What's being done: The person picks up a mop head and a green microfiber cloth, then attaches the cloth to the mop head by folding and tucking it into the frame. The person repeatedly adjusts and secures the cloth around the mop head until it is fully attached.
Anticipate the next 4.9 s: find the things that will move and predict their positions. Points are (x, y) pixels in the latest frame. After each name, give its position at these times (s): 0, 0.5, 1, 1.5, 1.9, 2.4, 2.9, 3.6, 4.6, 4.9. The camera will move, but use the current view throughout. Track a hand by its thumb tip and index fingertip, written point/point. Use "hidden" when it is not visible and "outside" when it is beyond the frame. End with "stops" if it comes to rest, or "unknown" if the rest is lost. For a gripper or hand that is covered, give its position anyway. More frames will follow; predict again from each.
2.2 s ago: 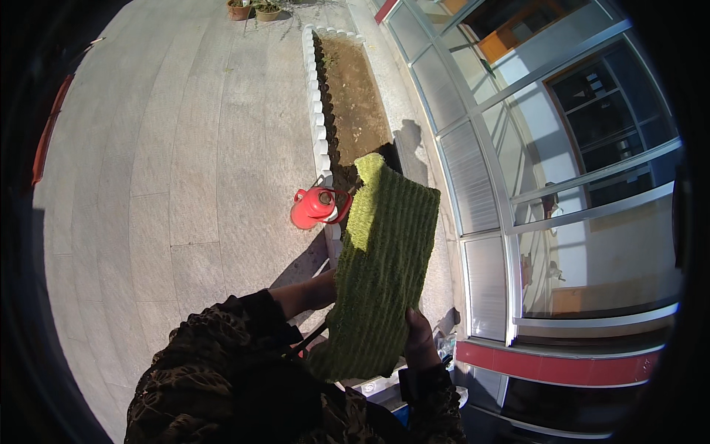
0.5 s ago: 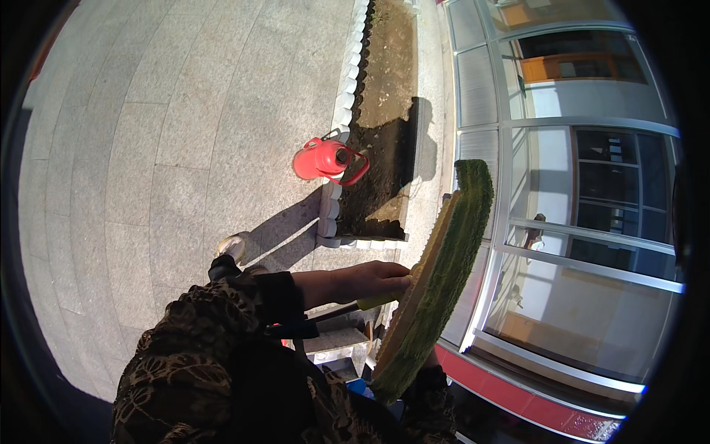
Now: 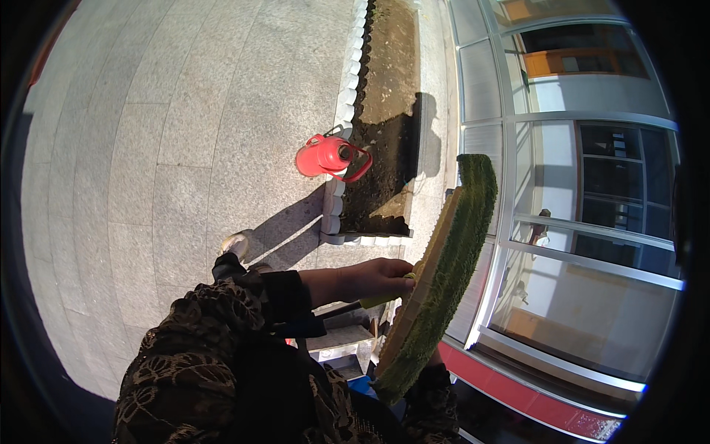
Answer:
yellow-green flat mop with black pole: (419, 284) (406, 281) (394, 282) (414, 276) (403, 282) (399, 277) (407, 267) (410, 265) stops
green microfiber cloth with blue backing: hidden hidden (425, 272) (431, 280) (426, 286) (435, 235) (436, 261) (439, 258) stops
left hand: (414, 284)/(420, 278) (407, 277)/(415, 275) (404, 273)/(414, 273) (408, 276)/(419, 275) (404, 272)/(414, 268) (398, 271)/(408, 265) (400, 272)/(407, 267) (400, 272)/(408, 263) (398, 263)/(402, 256) (402, 267)/(398, 257)

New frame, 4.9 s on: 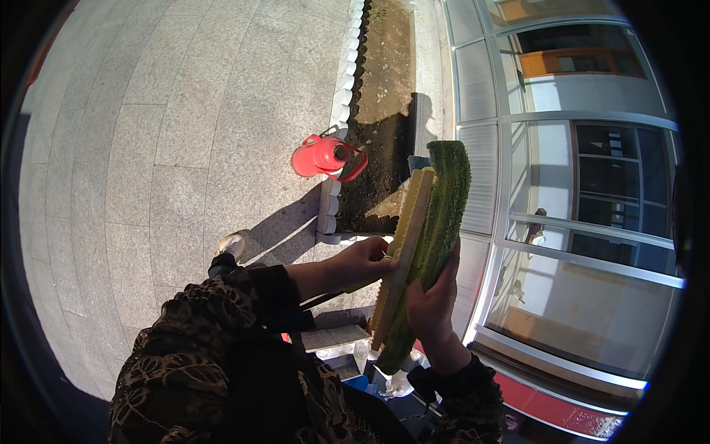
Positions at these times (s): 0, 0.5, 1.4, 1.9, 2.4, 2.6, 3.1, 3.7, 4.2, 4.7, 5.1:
yellow-green flat mop with black pole: (405, 258) (407, 255) (437, 252) (431, 264) (413, 250) (411, 250) (410, 250) (407, 250) (405, 238) (393, 227) (388, 229)
green microfiber cloth with blue backing: (434, 253) (439, 250) (497, 241) (512, 284) (497, 263) (496, 271) (498, 273) (444, 215) (472, 241) (450, 231) (445, 229)
left hand: (398, 265)/(394, 255) (403, 277)/(403, 255) (397, 289)/(390, 268) (377, 273)/(374, 275) (340, 242)/(341, 242) (357, 222)/(364, 201) (371, 217)/(398, 205) (361, 149)/(360, 143) (387, 246)/(375, 173) (399, 234)/(376, 175) (402, 225)/(396, 179)
right hand: (418, 279)/(459, 233) (418, 279)/(451, 234) (426, 291)/(442, 267) (429, 298)/(442, 275) (411, 290)/(425, 264) (410, 290)/(422, 264) (407, 290)/(424, 261) (406, 288)/(421, 260) (401, 274)/(408, 254) (389, 260)/(396, 238) (386, 265)/(416, 230)

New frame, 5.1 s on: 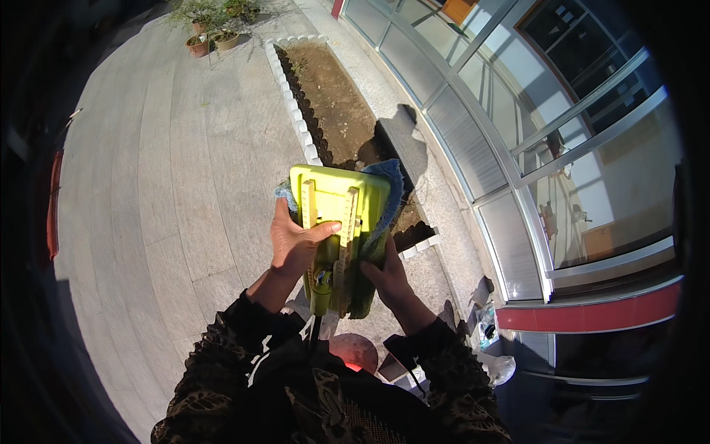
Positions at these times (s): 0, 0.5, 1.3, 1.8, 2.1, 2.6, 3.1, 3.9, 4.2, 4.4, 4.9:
yellow-green flat mop with black pole: (336, 233) (341, 231) (346, 231) (344, 230) (338, 233) (333, 235) (320, 237) (332, 206) (327, 213) (285, 197) (333, 217)
green microfiber cloth with blue backing: (389, 204) (390, 205) (400, 196) (402, 186) (387, 181) (371, 201) (358, 225) (333, 122) (283, 86) (254, 105) (356, 165)
left hand: (335, 223)/(311, 192) (336, 222)/(314, 189) (336, 216)/(317, 183) (317, 203)/(308, 179) (319, 205)/(303, 184) (312, 212)/(297, 191) (281, 206)/(293, 192) (283, 145)/(314, 132) (278, 125)/(320, 114) (262, 123)/(301, 106) (286, 131)/(322, 115)
right hand: (360, 264)/(375, 221) (356, 259)/(390, 222) (394, 208)/(393, 191) (405, 209)/(413, 178) (368, 231)/(376, 193) (384, 217)/(387, 193) (355, 255)/(367, 222) (328, 154)/(320, 76) (285, 146)/(288, 34) (277, 212)/(245, 63) (375, 256)/(400, 125)

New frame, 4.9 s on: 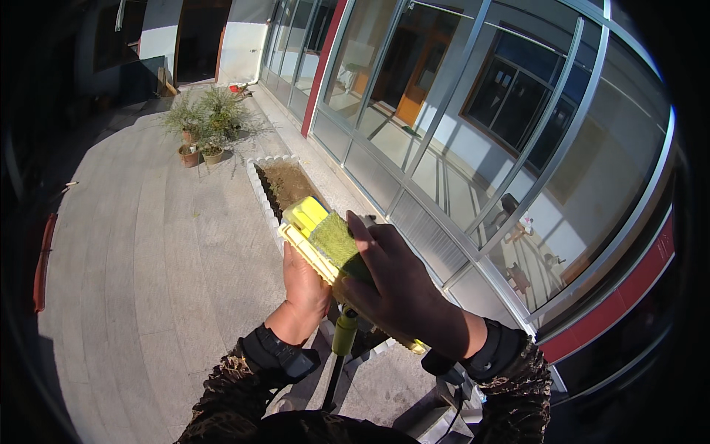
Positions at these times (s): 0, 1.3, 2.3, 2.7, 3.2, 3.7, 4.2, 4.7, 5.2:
yellow-green flat mop with black pole: (331, 272) (364, 284) (427, 327) (404, 312) (443, 322) (441, 317) (428, 323) (399, 318) (396, 322)
green microfiber cloth with blue backing: (339, 244) (381, 257) (408, 310) (380, 297) (368, 295) (394, 284) (433, 301) (398, 298) (395, 302)
left hand: (298, 232)/(316, 223) (267, 275)/(294, 274) (385, 324)/(404, 302) (383, 333)/(399, 311) (395, 336)/(409, 304) (387, 330)/(401, 302) (375, 324)/(377, 296) (372, 320)/(382, 292) (378, 336)/(380, 314)
right hand: (354, 278)/(355, 219) (387, 284)/(386, 235) (429, 317)/(422, 278) (446, 270)/(435, 258) (409, 294)/(394, 276) (437, 258)/(428, 243) (463, 323)/(468, 301) (441, 301)/(446, 279) (447, 293)/(454, 282)

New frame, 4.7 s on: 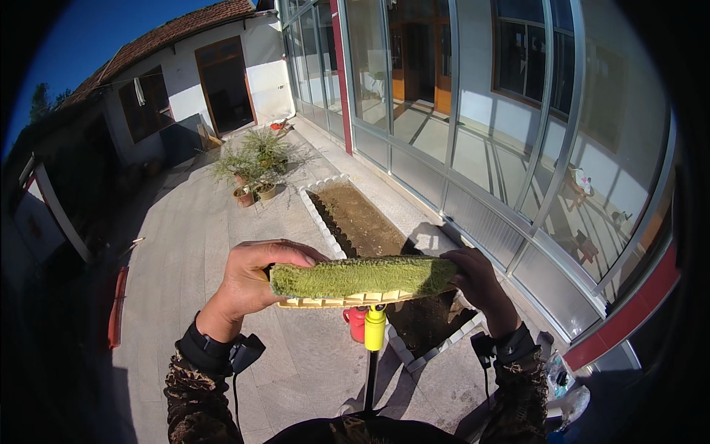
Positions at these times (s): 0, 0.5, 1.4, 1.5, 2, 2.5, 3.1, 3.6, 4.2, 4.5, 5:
yellow-green flat mop with black pole: (368, 297) (358, 300) (359, 299) (358, 299) (361, 286) (355, 287) (345, 286) (334, 283) (325, 315) (306, 307) (358, 293)
green microfiber cloth with blue backing: (364, 276) (355, 279) (360, 275) (359, 274) (367, 258) (370, 258) (300, 256) (320, 255) (306, 284) (382, 255) (354, 268)
left hand: (310, 291)/(310, 264) (294, 298)/(302, 282) (295, 343)/(277, 266) (297, 337)/(275, 269) (294, 318)/(269, 257) (299, 320)/(276, 261) (322, 317)/(292, 262) (329, 315)/(291, 240) (330, 321)/(283, 252) (325, 320)/(300, 288) (325, 320)/(273, 260)
right hand: (444, 281)/(442, 256) (446, 271)/(447, 256) (443, 262)/(441, 246) (440, 263)/(438, 244) (420, 279)/(429, 234) (384, 308)/(395, 262) (311, 257)/(316, 263) (335, 269)/(316, 246) (330, 315)/(319, 295) (327, 305)/(311, 287) (376, 278)/(367, 240)

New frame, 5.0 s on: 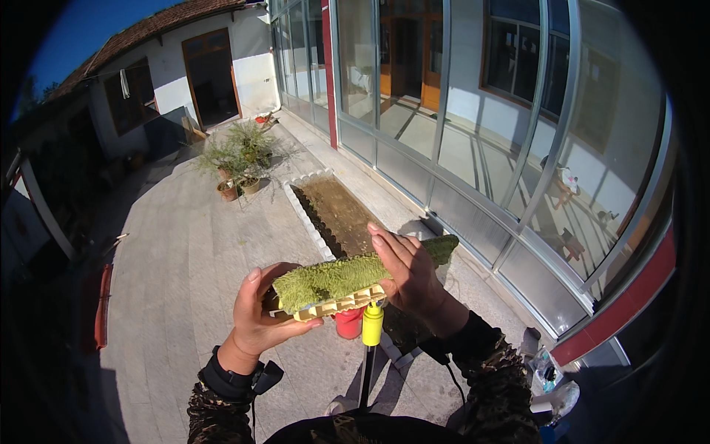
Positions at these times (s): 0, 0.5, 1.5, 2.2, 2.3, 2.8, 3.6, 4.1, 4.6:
yellow-green flat mop with black pole: (357, 300) (304, 318) (374, 388) (369, 296) (372, 295) (366, 297) (368, 294) (364, 290) (363, 289)
green microfiber cloth with blue backing: (353, 274) (388, 264) (380, 275) (366, 271) (366, 271) (360, 274) (361, 272) stops
left hand: (324, 327)/(273, 271) (324, 319)/(277, 265) (334, 331)/(316, 290) (321, 317)/(314, 287) (321, 316)/(313, 286) (318, 316)/(309, 283) (299, 296)/(291, 276) (300, 289)/(300, 273) (297, 288)/(294, 276)
right hand: (373, 282)/(365, 245) (316, 312)/(299, 298) (316, 346)/(294, 331) (367, 311)/(396, 274) (365, 308)/(394, 270) (370, 307)/(383, 262) (381, 290)/(381, 270) (381, 289)/(392, 289) (414, 277)/(372, 274)

